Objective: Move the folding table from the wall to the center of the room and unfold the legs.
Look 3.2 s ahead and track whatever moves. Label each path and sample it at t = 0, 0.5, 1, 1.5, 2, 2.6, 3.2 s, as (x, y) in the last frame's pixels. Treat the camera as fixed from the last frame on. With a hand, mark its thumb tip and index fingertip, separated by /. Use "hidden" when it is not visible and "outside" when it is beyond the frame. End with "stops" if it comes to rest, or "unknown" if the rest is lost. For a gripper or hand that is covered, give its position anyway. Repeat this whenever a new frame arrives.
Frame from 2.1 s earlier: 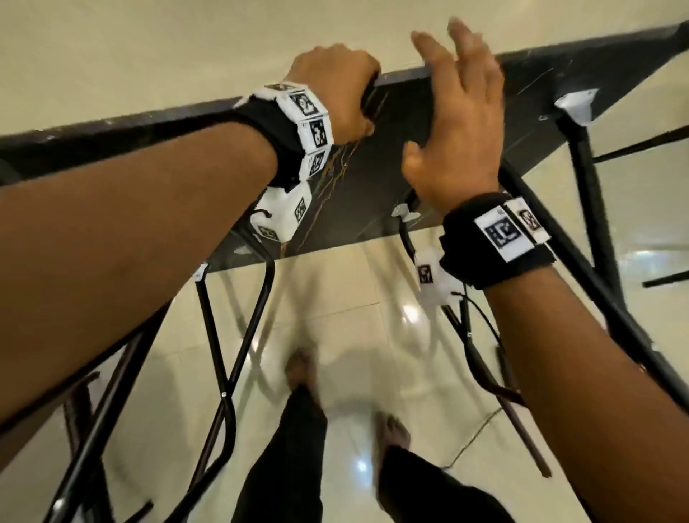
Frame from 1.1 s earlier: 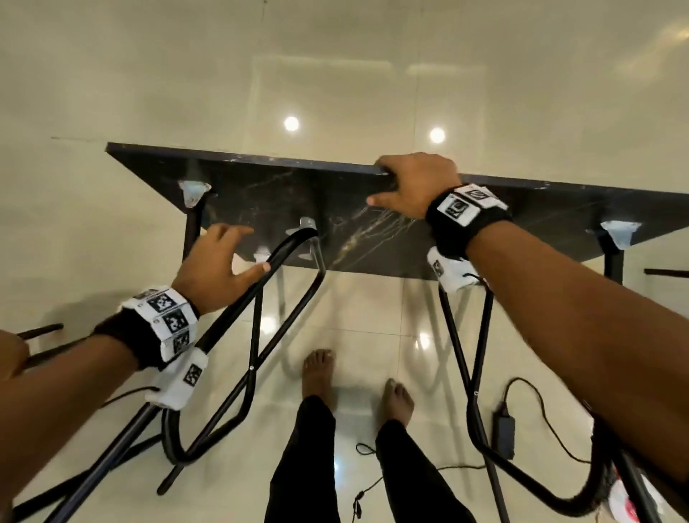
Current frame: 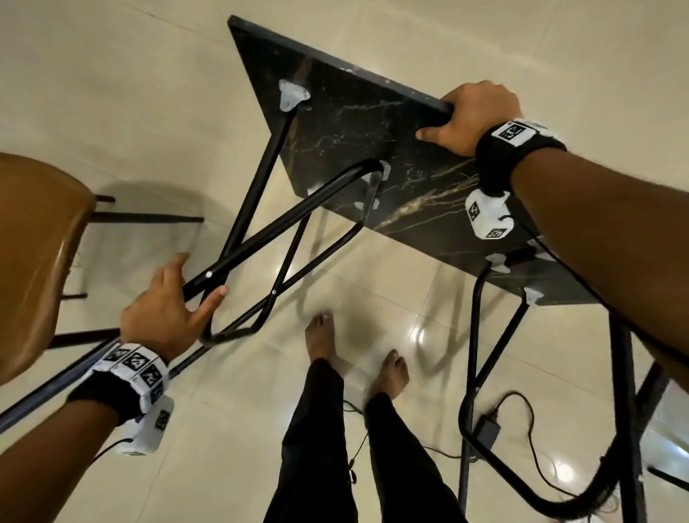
left hand: (223, 286)/(189, 263) (172, 295)/(147, 306) (150, 292)/(131, 303) (205, 303)/(181, 321) (223, 306)/(187, 331) (309, 239)/(280, 218) (369, 213)/(347, 190)
right hand: (416, 125)/(440, 117) (415, 128)/(445, 125) (414, 128)/(442, 125) (413, 130)/(442, 127) (411, 130)/(445, 125) (409, 136)/(439, 130) (411, 139)/(440, 126)

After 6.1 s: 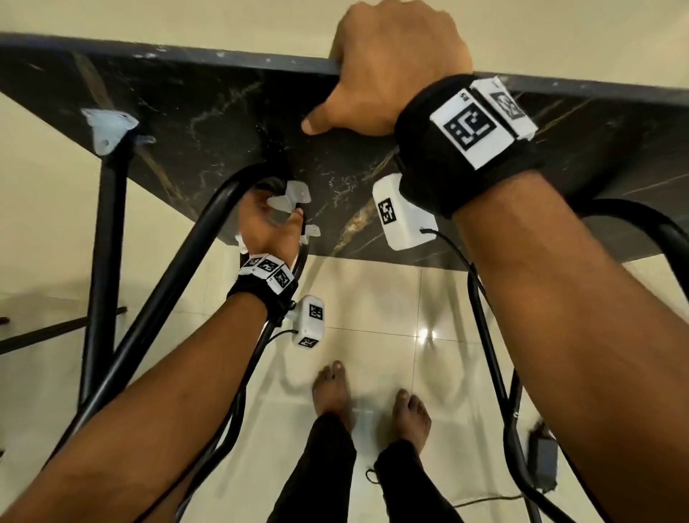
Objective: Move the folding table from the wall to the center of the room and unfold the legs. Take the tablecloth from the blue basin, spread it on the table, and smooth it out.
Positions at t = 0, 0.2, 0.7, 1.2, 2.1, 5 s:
black marble-pattern folding table: (366, 194) (370, 191) (380, 180) (378, 186) (372, 245) hidden
left hand: (301, 211)/(276, 192) (299, 204)/(279, 188) (314, 213)/(276, 199) (323, 265)/(338, 262) (67, 183)/(61, 224) unknown
right hand: (303, 119)/(348, 68) (303, 107)/(349, 62) (304, 108)/(348, 80) (301, 151)/(341, 150) (293, 247)/(326, 243) unknown

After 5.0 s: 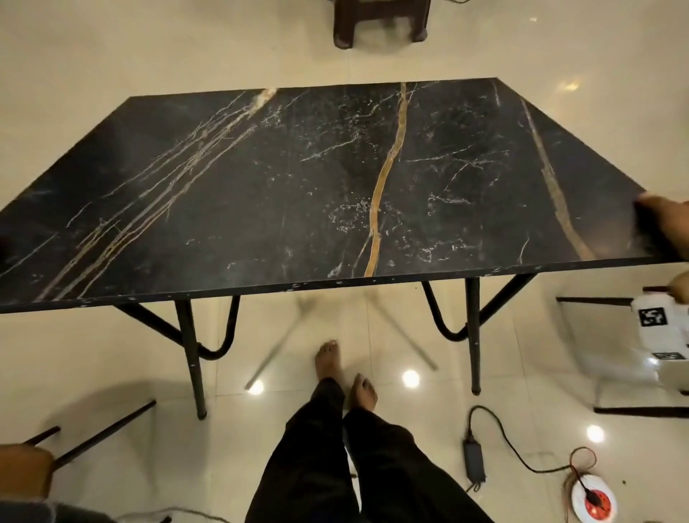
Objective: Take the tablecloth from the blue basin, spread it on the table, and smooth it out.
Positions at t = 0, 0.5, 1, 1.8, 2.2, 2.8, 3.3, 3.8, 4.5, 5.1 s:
black marble-pattern folding table: hidden hidden (331, 276) (321, 423) (321, 443) stops

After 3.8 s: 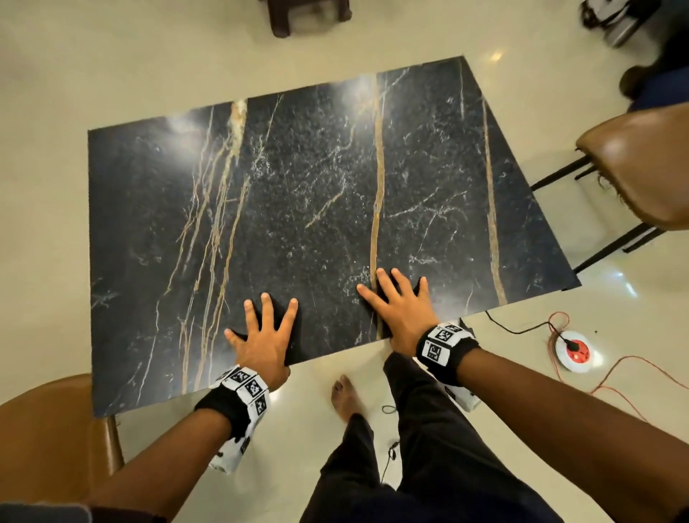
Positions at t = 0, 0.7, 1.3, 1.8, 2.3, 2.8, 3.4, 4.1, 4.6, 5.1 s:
left hand: (286, 366)/(291, 299) (390, 366)/(390, 343) outside outside outside outside outside unknown
right hand: (391, 335)/(361, 283) (478, 376)/(469, 350) outside outside outside outside outside unknown

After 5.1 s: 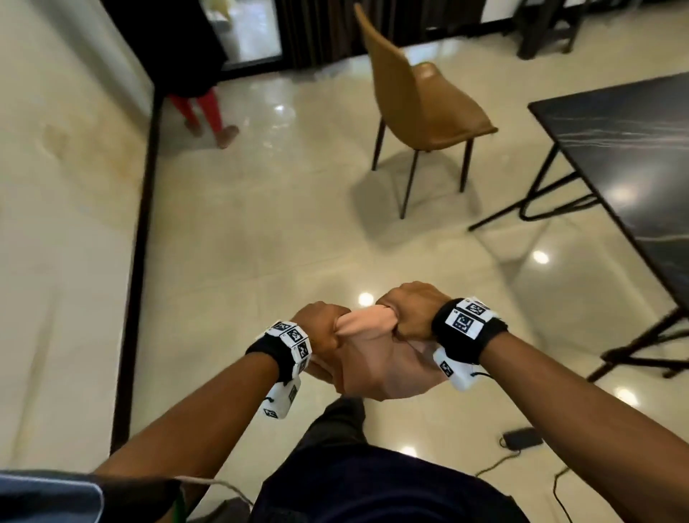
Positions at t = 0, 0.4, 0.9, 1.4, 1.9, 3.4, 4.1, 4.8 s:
orange tablecloth: (379, 356) (492, 289) outside outside outside outside outside outside
left hand: (341, 343)/(343, 333) (471, 255)/(484, 250) outside (669, 188)/outside outside outside (660, 147)/(642, 137) outside
right hand: (398, 334)/(386, 324) (532, 288)/(529, 272) outside outside outside outside outside outside

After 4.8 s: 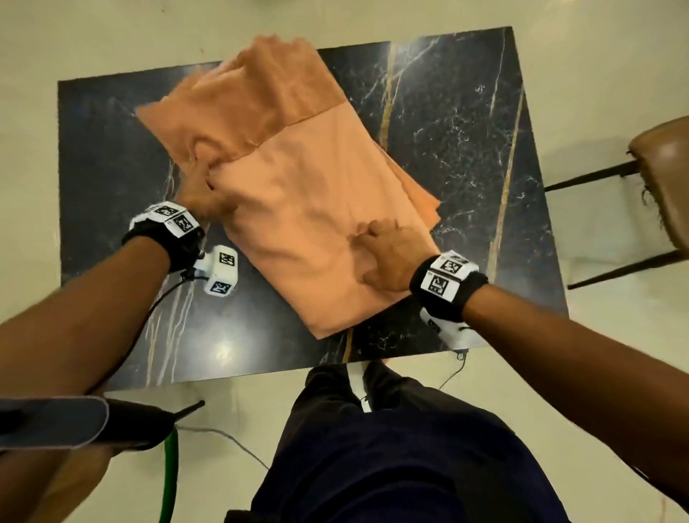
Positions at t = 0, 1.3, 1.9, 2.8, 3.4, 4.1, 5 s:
orange tablecloth: (301, 189) (344, 204) (279, 206) (286, 210) (271, 208) (316, 216) (327, 196)
left hand: (248, 205)/(228, 168) (305, 219)/(313, 197) (180, 276)/(176, 252) (408, 271)/(403, 269) (149, 222)/(158, 211) (164, 318)/(142, 326) (221, 285)/(221, 257)
right hand: (358, 275)/(353, 237) (382, 283)/(370, 253) (382, 273)/(364, 244) (437, 282)/(430, 268) (341, 321)/(314, 290) (461, 184)/(454, 168) (411, 191)/(369, 160)

